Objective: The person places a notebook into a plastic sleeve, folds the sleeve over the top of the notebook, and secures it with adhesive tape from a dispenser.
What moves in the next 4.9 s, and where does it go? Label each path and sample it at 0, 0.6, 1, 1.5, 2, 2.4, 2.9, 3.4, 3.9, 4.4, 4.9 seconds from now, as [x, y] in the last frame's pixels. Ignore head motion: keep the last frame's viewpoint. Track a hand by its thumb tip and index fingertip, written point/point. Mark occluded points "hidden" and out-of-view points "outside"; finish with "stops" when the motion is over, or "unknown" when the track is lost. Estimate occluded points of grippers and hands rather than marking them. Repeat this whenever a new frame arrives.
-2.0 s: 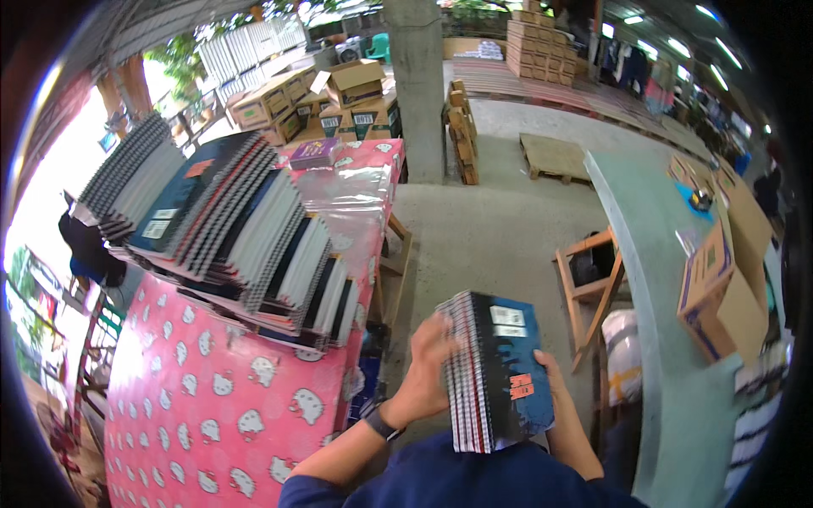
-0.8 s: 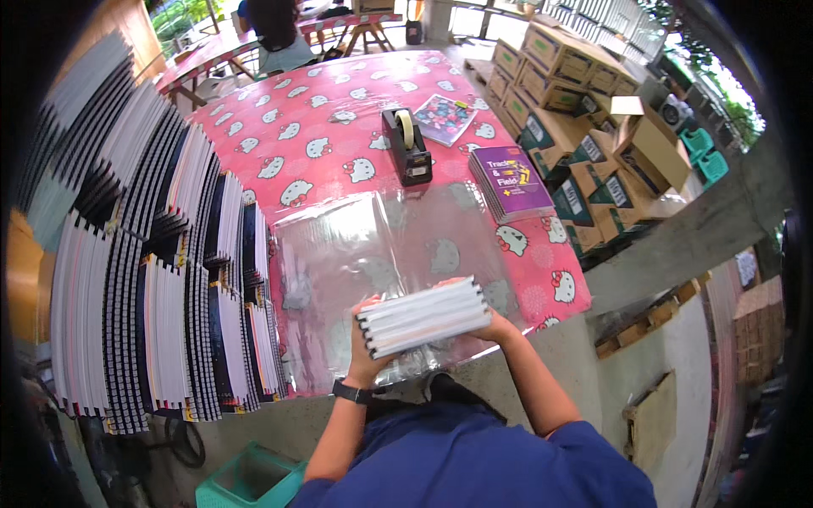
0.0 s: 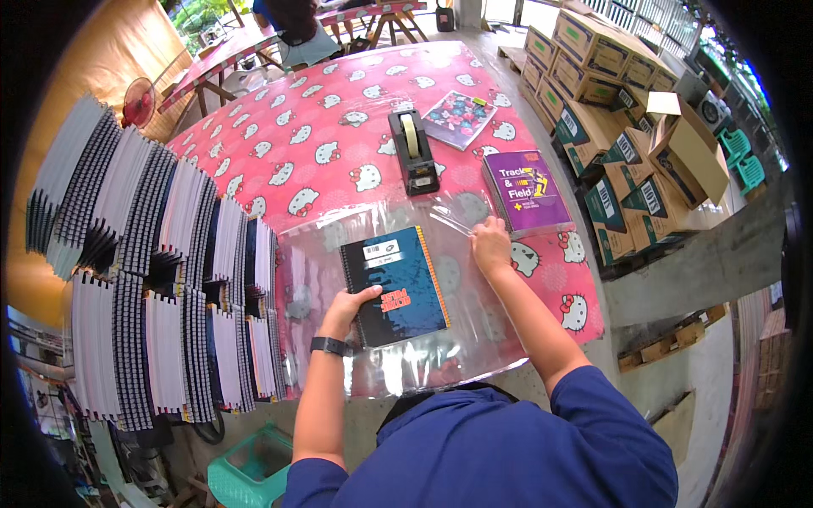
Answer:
clear plastic wrapping sheet: [404, 292] [380, 295] [369, 295] [366, 297] [383, 302] [381, 300] [388, 298] [387, 301] [387, 303] [394, 296] [405, 295]
left hand: [376, 287]/[377, 289] [369, 300]/[358, 273] [393, 298]/[338, 277] [370, 297]/[350, 274] [392, 307]/[359, 284] [380, 305]/[359, 281] [401, 298]/[368, 283] [375, 318]/[352, 297] [333, 328]/[328, 326] [368, 332]/[354, 299] [357, 227]/[347, 238]
right hand: [472, 237]/[477, 233] [438, 295]/[444, 297] [398, 354]/[392, 333] [414, 303]/[435, 277] [422, 305]/[440, 278] [417, 306]/[428, 277] [412, 306]/[424, 258] [416, 298]/[427, 253] unknown

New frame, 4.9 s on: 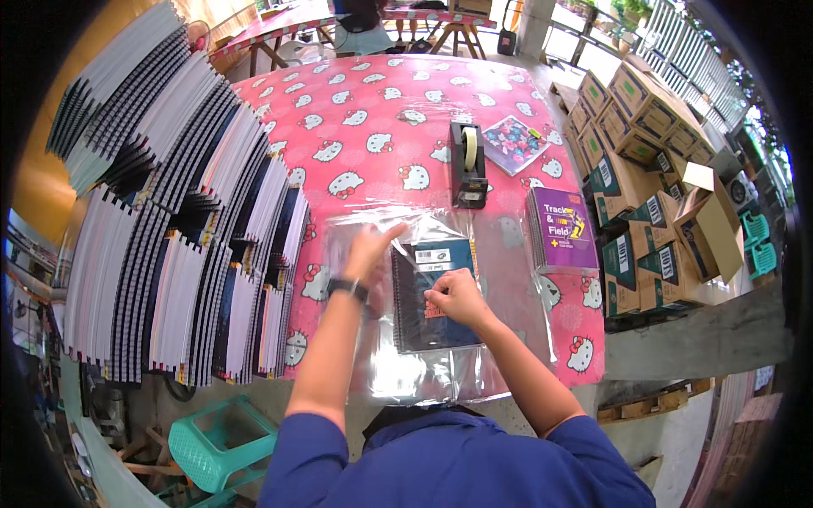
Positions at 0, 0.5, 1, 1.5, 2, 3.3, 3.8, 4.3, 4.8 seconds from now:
stack of blue and black spiral notebooks: [436, 293] [436, 293] [435, 299] [434, 297] [445, 294] [442, 296] [438, 265] [433, 306] [433, 301]
clear plastic wrapping sheet: [426, 302] [432, 306] [434, 309] [431, 305] [444, 302] [441, 305] [437, 264] [433, 306] [431, 308]
left hand: [396, 225]/[381, 232] [398, 305]/[400, 281] [407, 311]/[405, 270] [437, 304]/[436, 264] [446, 307]/[444, 269] [394, 327]/[395, 299] [424, 304]/[388, 248] [412, 338]/[349, 272] [403, 355]/[394, 315]
right hand: [427, 294]/[433, 297] [439, 301]/[431, 303] [440, 331]/[437, 269] [423, 325]/[436, 248] [473, 166]/[494, 157] [479, 315]/[489, 290] [463, 294]/[482, 231] [474, 323]/[501, 267] [480, 340]/[457, 317]

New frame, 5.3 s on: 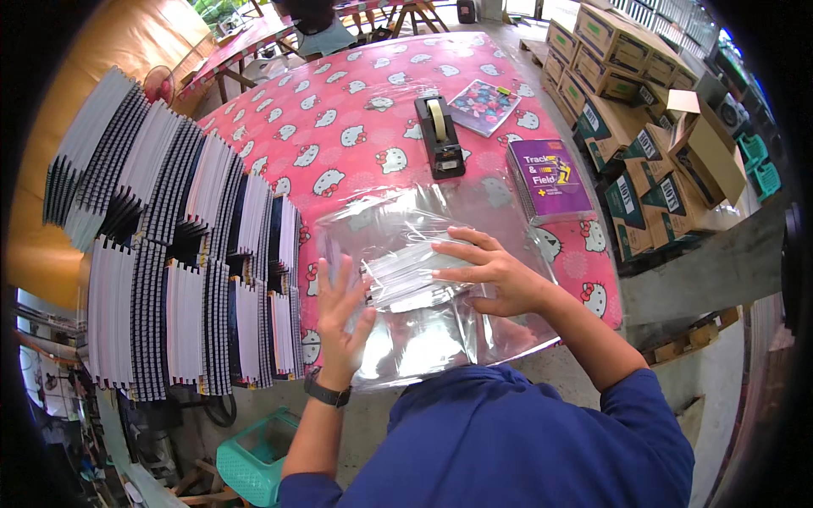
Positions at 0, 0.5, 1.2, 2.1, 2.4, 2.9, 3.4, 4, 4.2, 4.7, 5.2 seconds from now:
stack of blue and black spiral notebooks: [417, 273] [417, 275] [422, 273] [429, 269] [439, 267] [425, 275] stops
clear plastic wrapping sheet: [414, 279] [417, 281] [422, 278] [425, 268] [436, 266] [425, 278] [428, 282] [422, 260] [424, 261] [431, 275] [429, 276]
left hand: [376, 311]/[360, 270] [390, 296]/[358, 259] [414, 344]/[411, 283] [424, 354]/[437, 287] [428, 348]/[445, 284] [420, 346]/[436, 281] [441, 298]/[439, 270] [375, 252]/[377, 242] [410, 251]/[409, 242] [418, 304]/[418, 267] [413, 296]/[421, 280]
right hand: [477, 299]/[436, 280] [477, 299]/[439, 277] [486, 305]/[431, 294] [442, 139]/[450, 148] [471, 169]/[475, 172] [413, 280]/[436, 250] [451, 296]/[445, 271] [452, 238]/[441, 200] [435, 250]/[426, 234] [472, 300]/[435, 256] [454, 280]/[446, 274]

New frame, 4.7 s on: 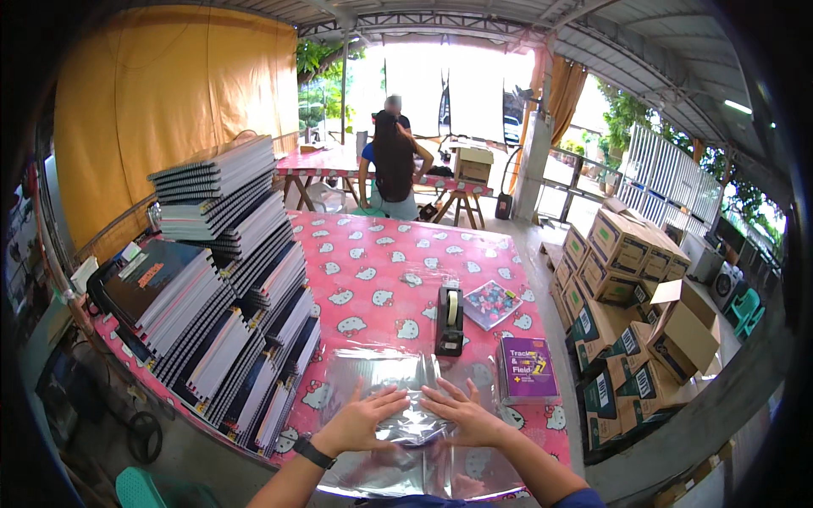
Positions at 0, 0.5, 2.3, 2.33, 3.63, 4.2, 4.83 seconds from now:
clear plastic wrapping sheet: [414, 414] [413, 413] [414, 409] [415, 409] [420, 398] [418, 396] [426, 395]
left hand: [398, 431]/[407, 404] [397, 424]/[407, 413] [393, 392]/[388, 398] [394, 392]/[389, 398] [397, 404]/[390, 382] [429, 370]/[434, 358] [446, 384]/[440, 358]
right hand: [440, 442]/[422, 401] [431, 421]/[427, 414] [415, 373]/[430, 379] [410, 380]/[426, 382] [449, 386]/[448, 371] [459, 409]/[451, 407] [458, 364]/[478, 344]

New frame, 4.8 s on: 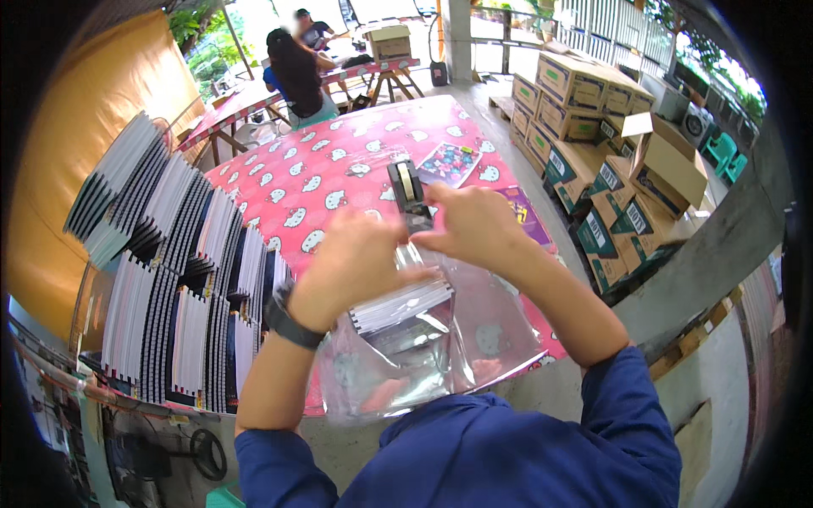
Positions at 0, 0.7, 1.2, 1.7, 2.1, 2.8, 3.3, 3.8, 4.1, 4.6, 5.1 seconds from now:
clear plastic wrapping sheet: [401, 286] [405, 320] [395, 316] [405, 321] [404, 309] [409, 307] [411, 312] [407, 295] [403, 295] [403, 300] [409, 301]
left hand: [417, 265]/[401, 238] [406, 359]/[393, 357] [390, 375]/[363, 319] [398, 385]/[388, 321] [403, 375]/[403, 320] [406, 366]/[410, 321] [403, 367]/[414, 320] [393, 305]/[389, 284] [385, 306]/[379, 293] [393, 289]/[391, 276] [397, 293]/[396, 289]
right hand: [425, 238]/[440, 208] [444, 335]/[424, 309] [447, 355]/[399, 327] [455, 367]/[399, 339] [425, 216]/[417, 232] [433, 227]/[438, 230] [420, 310]/[442, 279] [434, 246]/[436, 244] [419, 235]/[409, 237] [423, 292]/[412, 265] [414, 275]/[410, 256]

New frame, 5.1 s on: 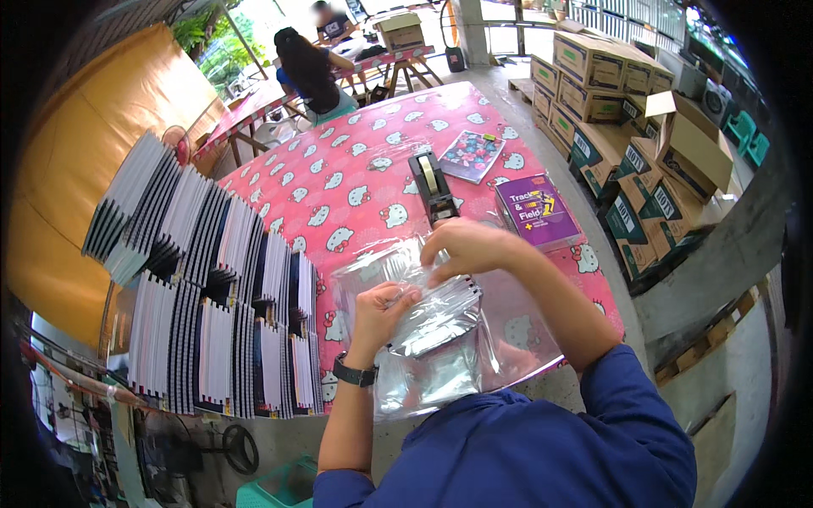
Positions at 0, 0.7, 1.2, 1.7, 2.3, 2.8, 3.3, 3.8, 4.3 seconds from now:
clear plastic wrapping sheet: [428, 305] [426, 306] [421, 307] [422, 316] [424, 320] [417, 312] [426, 321] stops
left hand: [417, 297]/[416, 292] [414, 299]/[412, 288] [399, 313]/[392, 292] [403, 321]/[394, 296] [411, 335]/[417, 322] [407, 306]/[400, 299] [436, 367]/[433, 363] [435, 361]/[402, 352] [436, 358]/[402, 352]
right hand: [432, 279]/[427, 260] [383, 276]/[378, 262] [385, 272]/[374, 252] [431, 313]/[421, 299] [440, 322]/[440, 319] [424, 295]/[424, 284] [449, 363]/[448, 357] [433, 263]/[437, 256] [442, 214]/[447, 214]

